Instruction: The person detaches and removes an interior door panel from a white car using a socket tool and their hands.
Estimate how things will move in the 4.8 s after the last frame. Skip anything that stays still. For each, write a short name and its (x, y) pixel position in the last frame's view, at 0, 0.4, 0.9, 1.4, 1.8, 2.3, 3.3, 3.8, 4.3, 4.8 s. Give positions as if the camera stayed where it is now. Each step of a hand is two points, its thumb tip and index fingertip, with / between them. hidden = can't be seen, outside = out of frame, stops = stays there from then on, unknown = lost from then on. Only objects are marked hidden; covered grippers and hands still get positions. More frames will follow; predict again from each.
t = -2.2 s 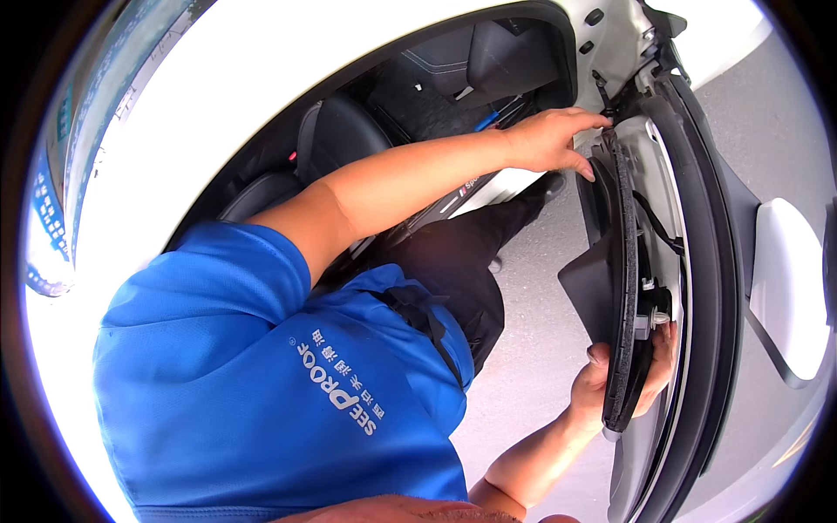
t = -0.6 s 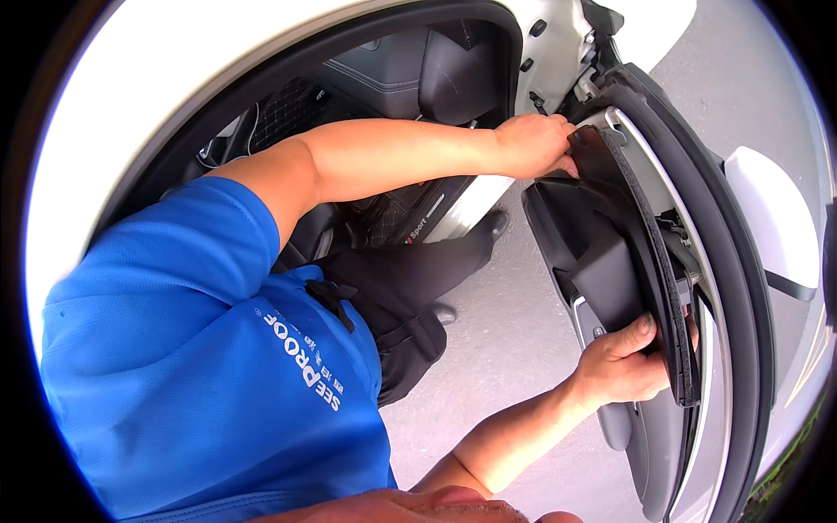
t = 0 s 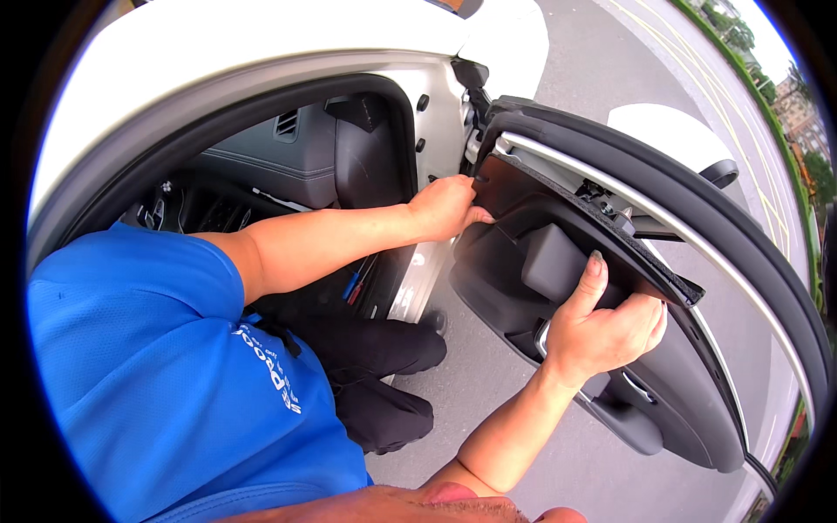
black interior door panel: (575, 301) (571, 298) (576, 305) (581, 304) (586, 303) (580, 308) (565, 303) (572, 298) (553, 301) (541, 296)
left hand: (490, 220)/(465, 205) (503, 212)/(477, 201) (505, 212)/(480, 197) (507, 218)/(482, 206) (500, 218)/(478, 203) (495, 219)/(480, 190) (505, 214)/(498, 145) (506, 212)/(505, 152) (512, 214)/(501, 152) (504, 209)/(494, 155)
right hand: (585, 249)/(642, 261) (625, 236)/(656, 252) (633, 226)/(664, 244) (638, 234)/(673, 244) (628, 233)/(659, 240) (663, 230)/(666, 237) (658, 221)/(703, 252) (667, 213)/(700, 234) (661, 215)/(701, 252) (647, 213)/(717, 268)

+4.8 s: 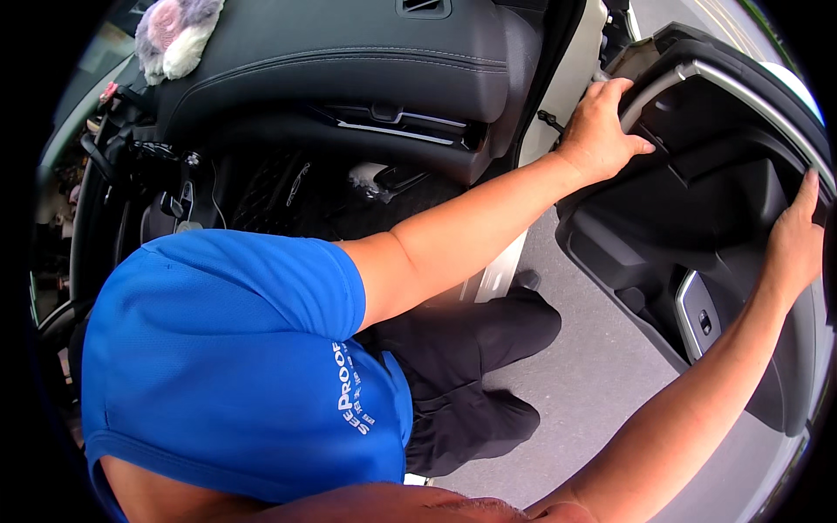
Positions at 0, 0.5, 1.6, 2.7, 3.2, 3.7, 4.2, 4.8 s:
black interior door panel: (711, 248) (717, 253) (716, 247) (722, 259) (720, 263) (716, 260) (711, 270) (719, 266)
left hand: (648, 147)/(632, 85) (652, 121)/(644, 123) (671, 112)/(646, 77) (723, 131)/(694, 48) (759, 186)/(773, 64) (746, 211)/(783, 89) (764, 218)/(767, 131) (763, 220)/(790, 121)

